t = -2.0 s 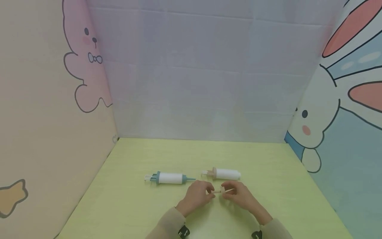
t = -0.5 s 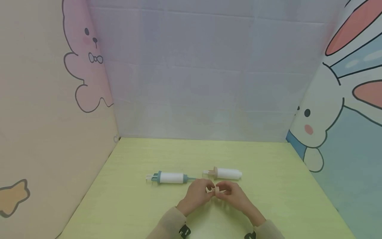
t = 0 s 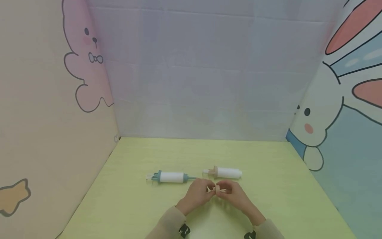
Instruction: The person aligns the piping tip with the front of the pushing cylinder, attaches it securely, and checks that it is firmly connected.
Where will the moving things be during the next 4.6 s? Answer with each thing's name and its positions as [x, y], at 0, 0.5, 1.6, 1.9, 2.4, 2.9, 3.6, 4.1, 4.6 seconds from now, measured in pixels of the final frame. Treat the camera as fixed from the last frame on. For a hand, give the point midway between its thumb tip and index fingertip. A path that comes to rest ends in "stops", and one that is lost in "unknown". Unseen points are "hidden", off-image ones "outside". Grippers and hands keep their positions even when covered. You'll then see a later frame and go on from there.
slender pink piping tip: [217, 191] [219, 190] [221, 189] [222, 189] [224, 189] [225, 189] [227, 190] stops
left hand: [216, 190] [217, 190] [215, 190] [216, 187] [216, 188] [217, 189] [220, 189] [218, 187] [217, 176]

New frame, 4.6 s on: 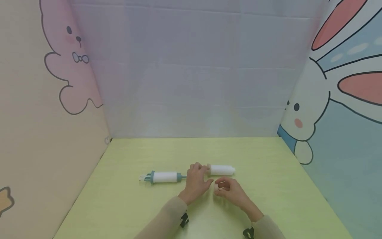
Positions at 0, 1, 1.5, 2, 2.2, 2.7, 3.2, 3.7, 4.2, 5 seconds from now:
white piping cylinder with pink collar: [218, 170] [218, 170] [218, 170] [220, 171] [220, 170] [216, 169] [211, 165] [206, 168] [203, 173] [201, 177]
slender pink piping tip: [223, 189] [227, 190] [228, 191] [229, 190] [230, 191] [230, 190] [231, 186] [229, 183] [228, 181] [225, 178]
pink coupler ring: [216, 187] [220, 189] [221, 188] [222, 189] [223, 188] [223, 188] [224, 184] [224, 181] [222, 180] [220, 177]
left hand: [210, 175] [217, 170] [218, 169] [218, 169] [217, 170] [214, 168] [209, 165] [204, 169] [201, 173] [199, 178]
right hand: [214, 187] [218, 188] [219, 188] [220, 188] [221, 188] [222, 188] [222, 184] [222, 181] [221, 180] [218, 177]

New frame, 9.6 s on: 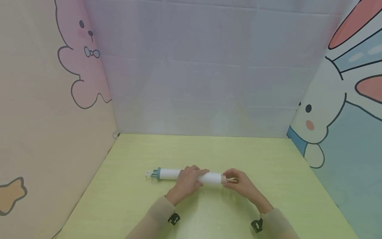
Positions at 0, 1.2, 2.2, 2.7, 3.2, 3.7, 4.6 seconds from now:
white piping cylinder with pink collar: [208, 178] [207, 177] [210, 177] [210, 177] [211, 176] [212, 176] [222, 175]
slender pink piping tip: [230, 180] [231, 179] [233, 179] [233, 179] [234, 178] [235, 178] [245, 177]
pink coupler ring: [224, 179] [223, 178] [226, 178] [226, 178] [226, 178] [228, 178] [238, 176]
left hand: [205, 178] [205, 177] [208, 177] [207, 177] [208, 177] [209, 177] [219, 175]
right hand: [222, 180] [223, 179] [225, 177] [224, 178] [224, 178] [226, 178] [236, 176]

